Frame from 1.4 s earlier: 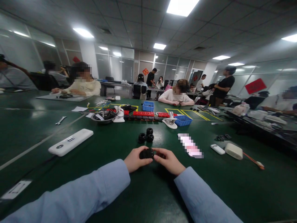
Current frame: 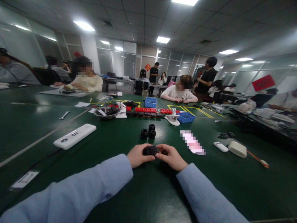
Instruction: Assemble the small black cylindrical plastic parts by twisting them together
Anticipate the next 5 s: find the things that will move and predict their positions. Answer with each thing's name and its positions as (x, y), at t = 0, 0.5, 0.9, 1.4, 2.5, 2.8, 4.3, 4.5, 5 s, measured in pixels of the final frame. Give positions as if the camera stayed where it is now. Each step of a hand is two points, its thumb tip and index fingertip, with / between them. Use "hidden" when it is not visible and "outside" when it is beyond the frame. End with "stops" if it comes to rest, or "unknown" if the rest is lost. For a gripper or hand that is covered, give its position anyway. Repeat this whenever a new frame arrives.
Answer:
left hand: (154, 158)/(154, 148) (154, 158)/(153, 149) (155, 159)/(153, 151) (155, 157)/(154, 149) (154, 160)/(155, 150) (154, 161)/(154, 149) (153, 164)/(150, 155) stops
right hand: (155, 155)/(154, 149) (158, 148)/(156, 153) (155, 155)/(155, 153) (157, 151)/(156, 150) (159, 146)/(158, 153) (156, 150)/(158, 157) (146, 154)/(149, 151) (148, 154)/(147, 152) (151, 156)/(147, 151)

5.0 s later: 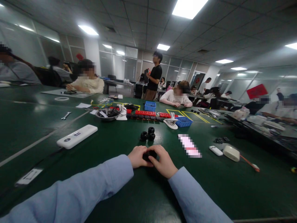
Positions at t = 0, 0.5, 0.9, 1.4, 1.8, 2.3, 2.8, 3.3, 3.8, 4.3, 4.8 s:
right hand: (151, 157)/(147, 152) (154, 158)/(149, 150) (156, 158)/(151, 156) (150, 155)/(153, 150) (149, 155)/(152, 152) (152, 156)/(147, 151) (150, 156)/(145, 155) (151, 157)/(147, 159) (150, 155)/(152, 151) (151, 155)/(151, 152) (151, 157)/(146, 153)

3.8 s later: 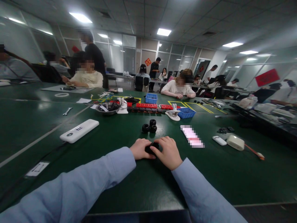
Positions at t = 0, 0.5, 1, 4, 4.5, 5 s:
right hand: (152, 147)/(154, 143) (152, 147)/(153, 144) (152, 149)/(148, 145) unknown

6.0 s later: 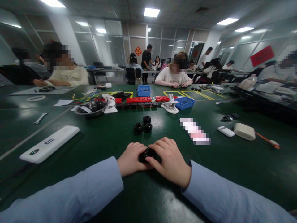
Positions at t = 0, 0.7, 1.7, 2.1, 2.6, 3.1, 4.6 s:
right hand: (147, 158)/(148, 149) (150, 158)/(144, 150) (150, 170)/(145, 172) (152, 156)/(158, 166) (150, 153)/(150, 146) (148, 156)/(148, 151) (145, 172)/(140, 156)

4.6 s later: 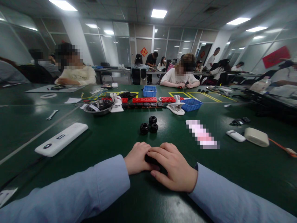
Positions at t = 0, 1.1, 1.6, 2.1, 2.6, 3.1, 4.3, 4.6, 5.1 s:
right hand: (153, 173)/(147, 156) (156, 163)/(164, 167) (156, 157)/(155, 147) (155, 159)/(153, 151) (155, 158)/(152, 151) (157, 159)/(150, 152) (158, 168)/(157, 174) (159, 162)/(164, 173) (162, 143)/(165, 151)

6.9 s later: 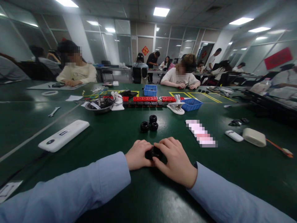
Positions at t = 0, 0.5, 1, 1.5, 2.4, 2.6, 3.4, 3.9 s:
right hand: (155, 158)/(154, 147) (153, 164)/(147, 152) (156, 165)/(156, 170) (161, 147)/(167, 159) (154, 155)/(154, 148) (154, 155)/(154, 149) (155, 156)/(149, 148) (156, 167)/(146, 158)

